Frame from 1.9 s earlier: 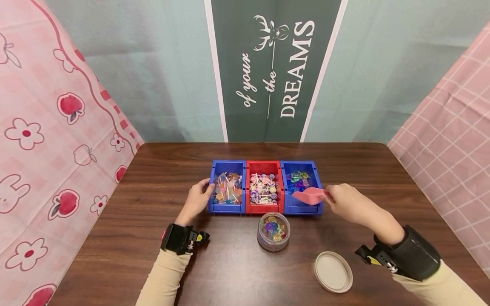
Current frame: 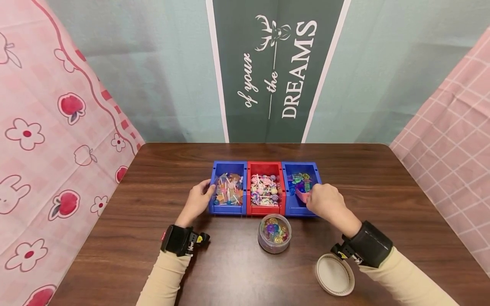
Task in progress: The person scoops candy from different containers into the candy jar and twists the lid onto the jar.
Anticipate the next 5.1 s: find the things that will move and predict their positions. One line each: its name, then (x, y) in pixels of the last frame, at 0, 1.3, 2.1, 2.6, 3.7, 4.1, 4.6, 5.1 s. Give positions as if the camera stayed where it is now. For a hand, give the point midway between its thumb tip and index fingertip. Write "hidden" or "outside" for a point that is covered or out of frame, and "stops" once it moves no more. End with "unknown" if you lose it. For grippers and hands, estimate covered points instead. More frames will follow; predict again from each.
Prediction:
right hand: (317, 202) (316, 200) (314, 201) (317, 202) (321, 201) (324, 201) (328, 201) (329, 206)

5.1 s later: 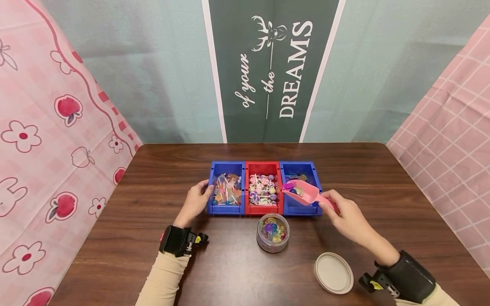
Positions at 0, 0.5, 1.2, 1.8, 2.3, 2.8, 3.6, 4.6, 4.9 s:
pink plastic scoop: (306, 194) (301, 215) (299, 222) (299, 221) (296, 222) (298, 220) (301, 220) (306, 221) (309, 213)
right hand: (326, 205) (324, 224) (323, 229) (322, 227) (316, 226) (317, 226) (322, 226) (331, 228) (334, 221)

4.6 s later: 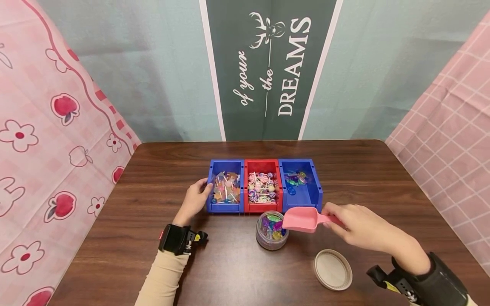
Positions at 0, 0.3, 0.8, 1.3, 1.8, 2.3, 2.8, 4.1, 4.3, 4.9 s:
pink plastic scoop: (305, 219) (308, 211) (309, 200) (307, 198) (303, 197) (302, 196) (299, 195) (297, 189) stops
right hand: (330, 226) (333, 218) (330, 205) (325, 201) (321, 199) (318, 199) (313, 201) (307, 202) stops

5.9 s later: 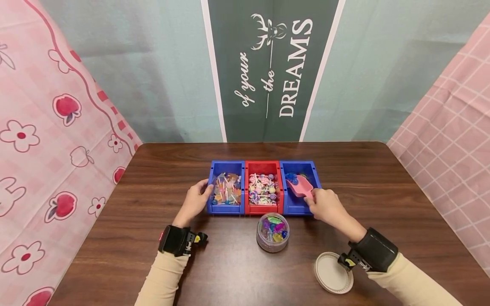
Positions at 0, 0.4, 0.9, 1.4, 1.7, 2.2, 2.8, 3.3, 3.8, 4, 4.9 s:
pink plastic scoop: (302, 187) (304, 185) (309, 179) (307, 183) (306, 186) (307, 196) (306, 209) (304, 221) (303, 220) (303, 220) (301, 215)
right hand: (315, 202) (318, 200) (323, 196) (325, 199) (326, 201) (328, 208) (326, 219) (325, 228) unknown

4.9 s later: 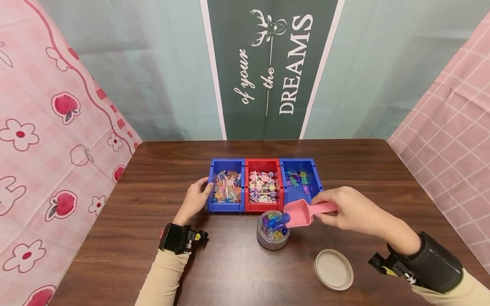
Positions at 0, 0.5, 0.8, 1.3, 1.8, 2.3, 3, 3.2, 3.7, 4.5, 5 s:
pink plastic scoop: (301, 213) (301, 219) (302, 221) (303, 225) (309, 209) (311, 195) (305, 194) (304, 193) (300, 192) (297, 186) (296, 183)
right hand: (321, 218) (321, 222) (325, 224) (330, 235) (333, 220) (330, 203) (323, 202) (321, 201) (317, 201) (309, 198) (306, 197)

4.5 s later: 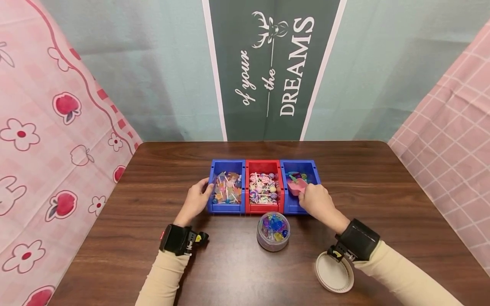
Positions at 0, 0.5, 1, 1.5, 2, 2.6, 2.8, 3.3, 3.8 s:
pink plastic scoop: (298, 187) (297, 184) (298, 184) (299, 183) (299, 181) (301, 180) (302, 179) (307, 181) (312, 184)
left hand: (215, 182) (216, 183) (215, 182) (216, 178) (250, 195) (276, 229) (277, 229) (276, 226) (275, 225)
right hand: (310, 199) (307, 198) (308, 197) (309, 197) (311, 196) (313, 194) (314, 194) (321, 196) (330, 201)

